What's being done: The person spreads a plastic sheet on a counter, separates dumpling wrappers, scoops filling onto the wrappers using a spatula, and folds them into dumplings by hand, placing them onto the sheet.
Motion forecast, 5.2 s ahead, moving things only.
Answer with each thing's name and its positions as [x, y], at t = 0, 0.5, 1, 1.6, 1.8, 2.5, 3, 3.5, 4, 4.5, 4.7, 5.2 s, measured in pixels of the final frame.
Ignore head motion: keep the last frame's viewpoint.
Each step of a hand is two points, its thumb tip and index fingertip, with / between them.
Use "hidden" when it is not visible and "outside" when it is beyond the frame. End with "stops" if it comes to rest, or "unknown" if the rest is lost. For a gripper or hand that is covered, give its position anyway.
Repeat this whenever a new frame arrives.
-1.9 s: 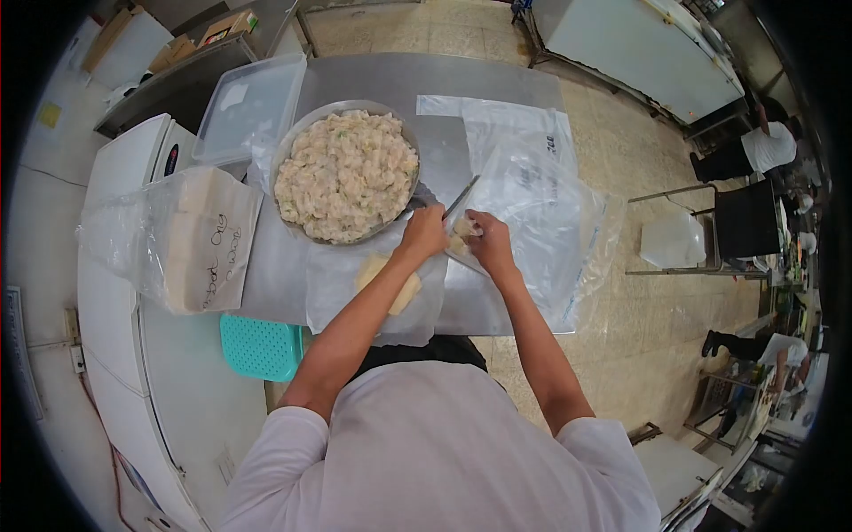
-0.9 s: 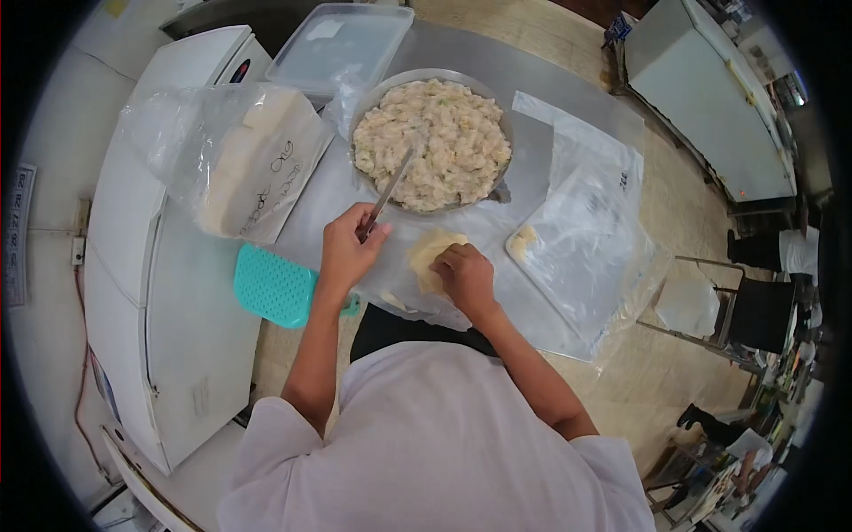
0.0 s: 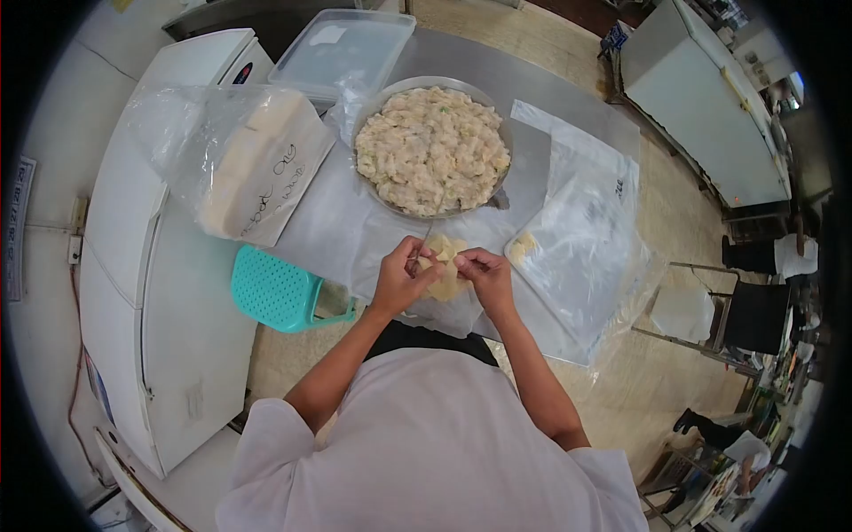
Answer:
metal spatula: [419, 218] [444, 225] [419, 236] [407, 224] [423, 220] [466, 228] [475, 228] [464, 201] [528, 208] [429, 233] [427, 238] [436, 218]
pale yellow dumpling wrapper: [446, 266] [452, 267] [544, 252] [492, 243] [489, 236] [504, 213] [513, 204] [525, 229] [544, 242] [554, 245] [550, 236] [538, 229]
left hand: [440, 267]/[426, 257] [452, 261]/[440, 253] [414, 267]/[404, 251] [381, 239]/[393, 229] [399, 231]/[413, 222] [440, 254]/[457, 239] [451, 253]/[466, 237] [443, 241]/[455, 208] [529, 258]/[515, 234] [458, 252]/[444, 236] [457, 256]/[443, 240] [444, 259]/[431, 245]
right hand: [459, 257]/[457, 260] [464, 258]/[463, 261] [584, 245]/[550, 223] [511, 236]/[493, 225] [510, 231]/[492, 220] [524, 211]/[501, 190] [529, 219]/[517, 190] [504, 229]/[504, 224] [569, 213]/[549, 229] [558, 233]/[556, 240] [547, 237]/[551, 223] [540, 235]/[545, 222]

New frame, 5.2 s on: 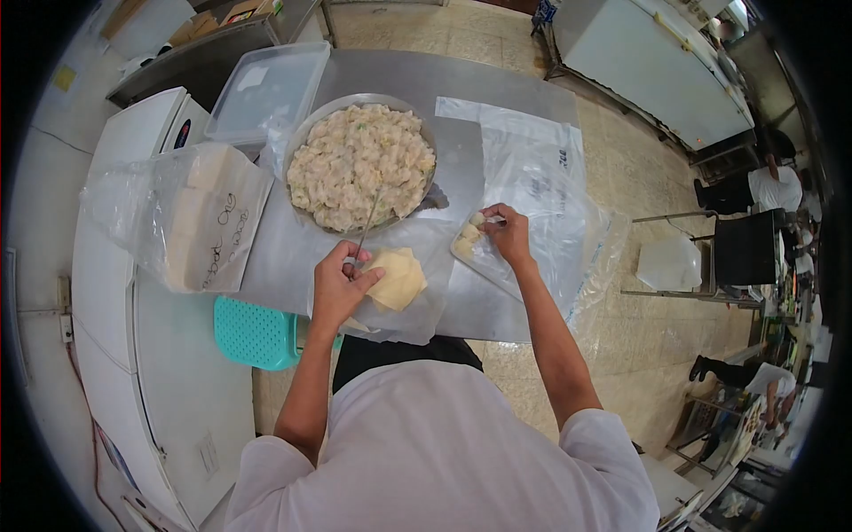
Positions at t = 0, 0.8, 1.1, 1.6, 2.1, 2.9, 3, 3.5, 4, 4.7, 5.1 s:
metal spatula: [365, 234] [295, 258] [308, 252] [330, 242] [335, 238] [350, 237] [345, 239] [359, 236] [334, 239] [349, 237] [316, 239]
pale yellow dumpling wrapper: [395, 277] [380, 272] [441, 236] [446, 245] [450, 261] [441, 240] [440, 238] [396, 211] [436, 214] [431, 232] [437, 234]
left hand: [381, 271]/[365, 261] [300, 264]/[300, 249] [310, 243]/[321, 233] [317, 249]/[329, 239] [318, 243]/[322, 237] [338, 245]/[340, 236] [338, 244]/[338, 235] [342, 256]/[351, 241] [308, 263]/[326, 238] [329, 253]/[345, 238] [294, 256]/[310, 238]
right hand: [484, 225]/[486, 211] [387, 264]/[392, 265] [468, 217]/[444, 218] [453, 253]/[441, 226] [472, 244]/[452, 238] [459, 229]/[442, 219] [456, 227]/[443, 217] [424, 197]/[395, 190] [458, 200]/[436, 190] [443, 222]/[429, 214] [454, 223]/[437, 218]

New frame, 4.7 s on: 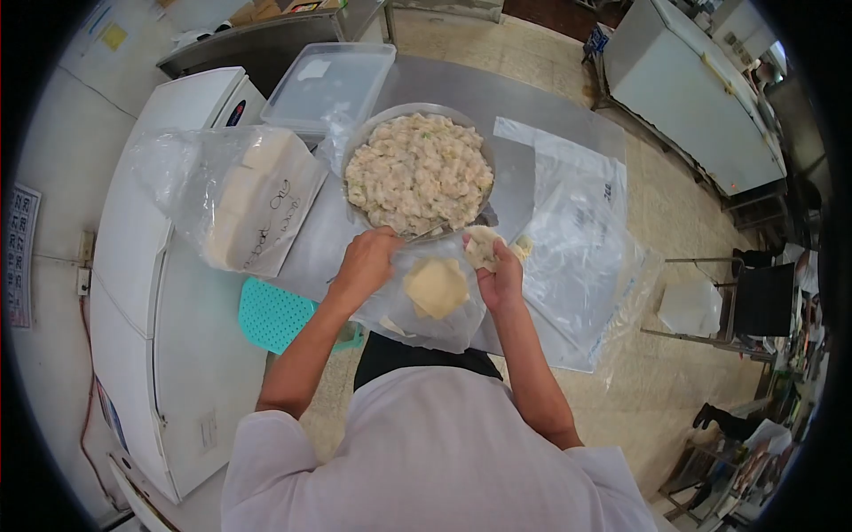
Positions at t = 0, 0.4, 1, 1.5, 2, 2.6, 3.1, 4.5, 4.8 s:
metal spatula: [405, 241] [373, 238] [381, 240] [363, 232] [378, 249] [425, 256] [448, 253] [420, 248] [415, 248]
pale yellow dumpling wrapper: [483, 247] [488, 251] [484, 252] [484, 250] [479, 250] [471, 231] [480, 230] [547, 235] [539, 231]
left hand: [383, 253]/[400, 242] [349, 252]/[367, 236] [355, 250]/[377, 239] [344, 254]/[362, 241] [362, 251]/[371, 245] [394, 275]/[418, 260] [420, 276]/[438, 259] [398, 279]/[408, 252] [393, 281]/[404, 256]
right hand: [496, 239]/[482, 230] [505, 243]/[489, 235] [503, 245]/[485, 236] [503, 243]/[485, 235] [500, 241]/[481, 232] [488, 222]/[468, 212] [498, 222]/[481, 207] [544, 231]/[547, 229] [541, 237]/[542, 223]

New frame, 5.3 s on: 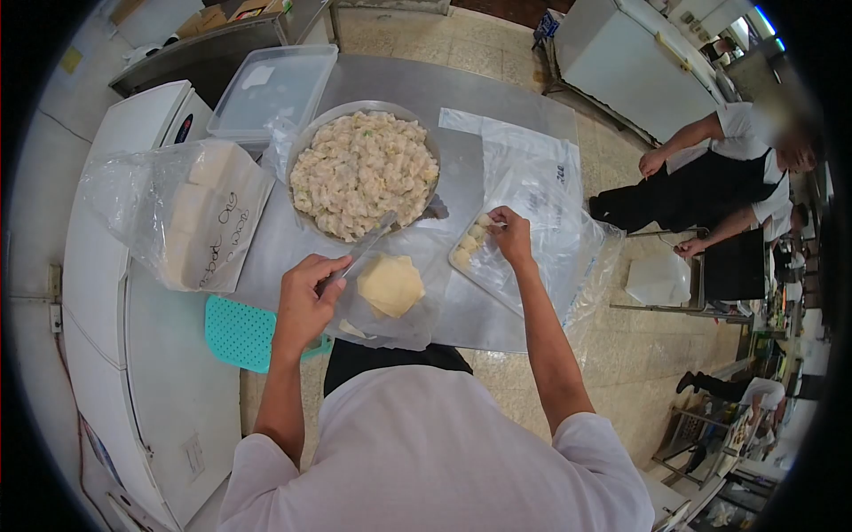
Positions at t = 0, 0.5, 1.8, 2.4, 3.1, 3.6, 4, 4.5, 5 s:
metal spatula: [359, 249] [329, 245] [325, 238] [333, 248] [379, 246] [325, 242] [323, 238] [319, 249] [336, 247]
pale yellow dumpling wrapper: [391, 283] [391, 283] [463, 250] [439, 226] [417, 210] [440, 225] [432, 234] [415, 244] [422, 241]
left hand: [340, 285]/[348, 258] [317, 282]/[321, 255] [307, 253]/[317, 242] [326, 256]/[330, 247] [347, 274]/[366, 250] [300, 264]/[316, 245] [305, 251]/[316, 241] [299, 259]/[316, 245] [317, 262]/[325, 252]
right hand: [491, 227]/[492, 215] [474, 235]/[472, 223] [475, 238]/[452, 229] [456, 218]/[441, 206] [435, 203]/[415, 193] [460, 215]/[439, 204] [451, 223]/[431, 215] [431, 231]/[413, 226] [436, 230]/[417, 222]

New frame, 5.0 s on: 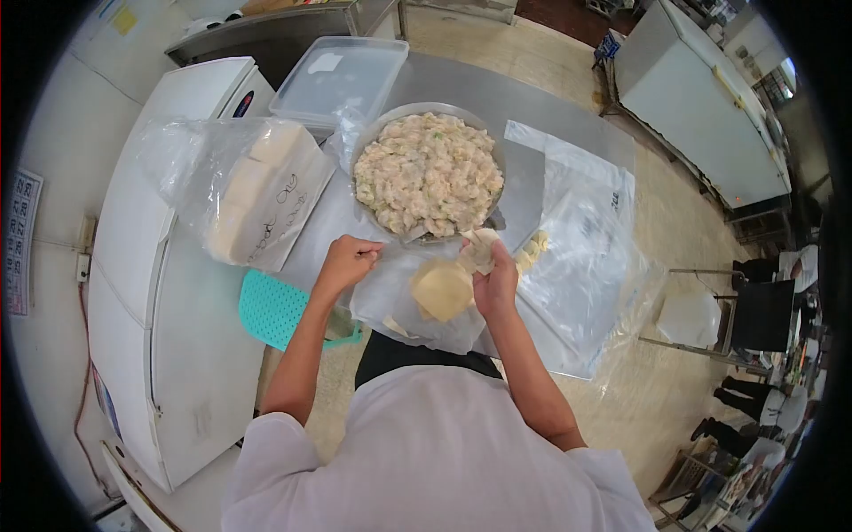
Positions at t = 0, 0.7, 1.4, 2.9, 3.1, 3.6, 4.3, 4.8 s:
metal spatula: [394, 243] [403, 247] [385, 249] [426, 259] [443, 257] [441, 242] [499, 217] [488, 216]
pale yellow dumpling wrapper: [481, 250] [483, 242] [484, 238] [475, 232] [475, 229] [477, 212] [501, 241] [546, 252]
left hand: [374, 256]/[382, 247] [384, 254]/[393, 244] [365, 258]/[375, 244] [392, 283]/[418, 260] [409, 285]/[435, 268] [408, 276]/[432, 257] [492, 266]/[482, 243] [514, 265]/[489, 259]
right hand: [496, 242]/[478, 231] [504, 234]/[486, 222] [506, 229]/[487, 217] [496, 220]/[478, 207] [496, 222]/[476, 208] [488, 239]/[482, 204] [516, 210]/[495, 232] [573, 228]/[548, 239]

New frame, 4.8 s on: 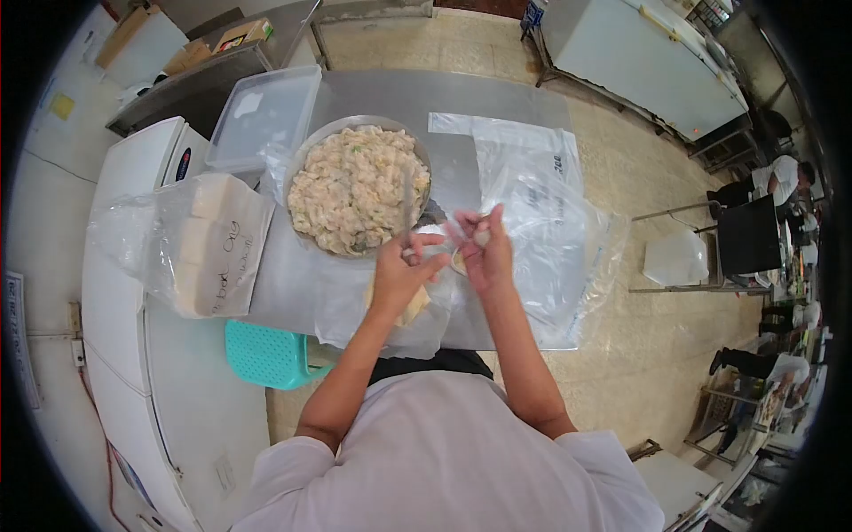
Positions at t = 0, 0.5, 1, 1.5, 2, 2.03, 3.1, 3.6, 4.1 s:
metal spatula: [407, 215] [342, 234] [469, 210] [399, 215] [301, 274] [301, 275] [310, 265] [321, 263] [330, 259]
pale yellow dumpling wrapper: [481, 235] [504, 206] [489, 212] stops
pale yellow dumpling wrapper: hidden [392, 294] [392, 294] [392, 294] [378, 297] [378, 297] [393, 292] [399, 279] [417, 280]
left hand: [445, 257]/[419, 257] [383, 276]/[361, 282] [456, 235]/[455, 229] [401, 238]/[383, 223] [306, 298]/[295, 287] [306, 299]/[296, 289] [294, 274]/[305, 264] [310, 278]/[317, 269] [314, 263]/[325, 257]
right hand: [502, 204]/[478, 222] [501, 205]/[503, 198] [494, 219]/[494, 203] [466, 253]/[463, 237] [382, 304]/[383, 301] [383, 302]/[384, 299] [405, 286]/[404, 268] [429, 269]/[424, 250] [444, 265]/[418, 245]

